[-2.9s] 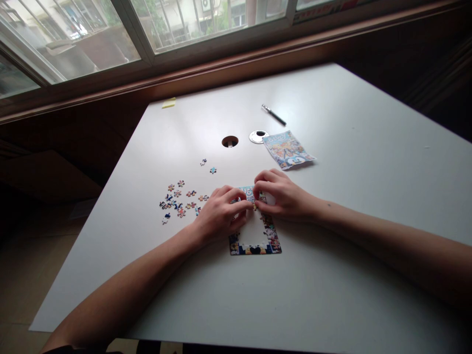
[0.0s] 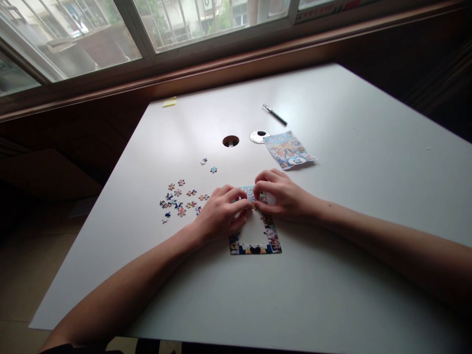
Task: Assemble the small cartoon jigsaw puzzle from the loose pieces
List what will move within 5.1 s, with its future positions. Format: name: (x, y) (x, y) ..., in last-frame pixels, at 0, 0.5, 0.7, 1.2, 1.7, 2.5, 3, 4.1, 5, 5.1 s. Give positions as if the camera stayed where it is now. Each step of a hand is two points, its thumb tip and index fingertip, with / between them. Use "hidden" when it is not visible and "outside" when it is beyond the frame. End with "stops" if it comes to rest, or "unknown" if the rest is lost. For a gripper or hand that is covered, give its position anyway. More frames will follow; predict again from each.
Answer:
left hand: (248, 211)/(254, 209) (248, 211)/(254, 209) (248, 211)/(254, 208) (247, 211)/(253, 209) (211, 200)/(218, 200) (157, 201)/(159, 202) (162, 208)/(163, 208) (160, 205)/(159, 201) (160, 204)/(159, 199) (160, 202)/(160, 195)

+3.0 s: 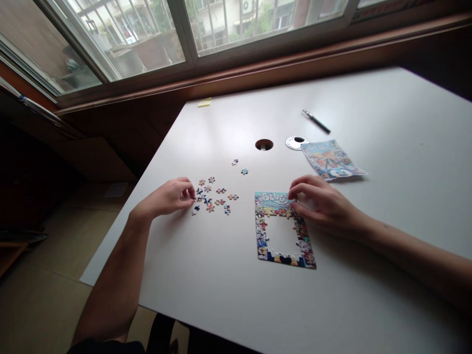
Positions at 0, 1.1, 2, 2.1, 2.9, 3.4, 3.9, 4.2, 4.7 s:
dark multicolored puzzle piece: (199, 191) (199, 191) (199, 191) (199, 191) (200, 194) (204, 197) (219, 200) (218, 199) (220, 202)
left hand: (193, 200)/(193, 201) (192, 198)/(191, 193) (192, 197)/(191, 192) (192, 195)/(193, 188) (198, 208)/(203, 206) (203, 200)/(205, 198) (218, 198)/(219, 197) (215, 198)/(224, 197) (220, 205)/(218, 199)

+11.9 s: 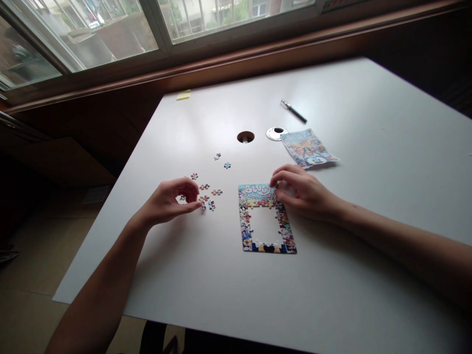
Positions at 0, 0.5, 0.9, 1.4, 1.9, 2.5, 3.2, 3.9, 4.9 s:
left hand: (201, 205)/(197, 197) (203, 210)/(201, 205) (203, 214)/(203, 208) (202, 211)/(200, 208) (195, 190)/(198, 191) (194, 191)/(198, 192) (194, 191)/(197, 193) stops

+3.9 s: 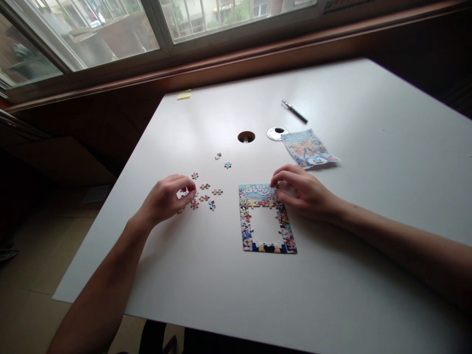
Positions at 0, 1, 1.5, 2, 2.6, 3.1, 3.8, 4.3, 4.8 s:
orange and pink puzzle piece: (185, 179) (185, 179) (185, 179) (182, 181) (228, 204) (238, 209) (228, 205) (204, 191) (185, 182)
left hand: (194, 192)/(195, 194) (194, 192)/(194, 192) (179, 177)/(181, 176) (184, 181)/(184, 178) (227, 211)/(221, 206) (241, 218)/(232, 214) (227, 213)/(225, 209) (204, 196)/(202, 194) (185, 180)/(190, 179)
right hand: (278, 192)/(272, 189) (278, 192)/(272, 189) (277, 192)/(272, 189) (277, 191)/(273, 188) (277, 193)/(272, 188) (276, 193)/(271, 188) (277, 190)/(282, 195) (282, 174)/(291, 184) (281, 176)/(289, 185)

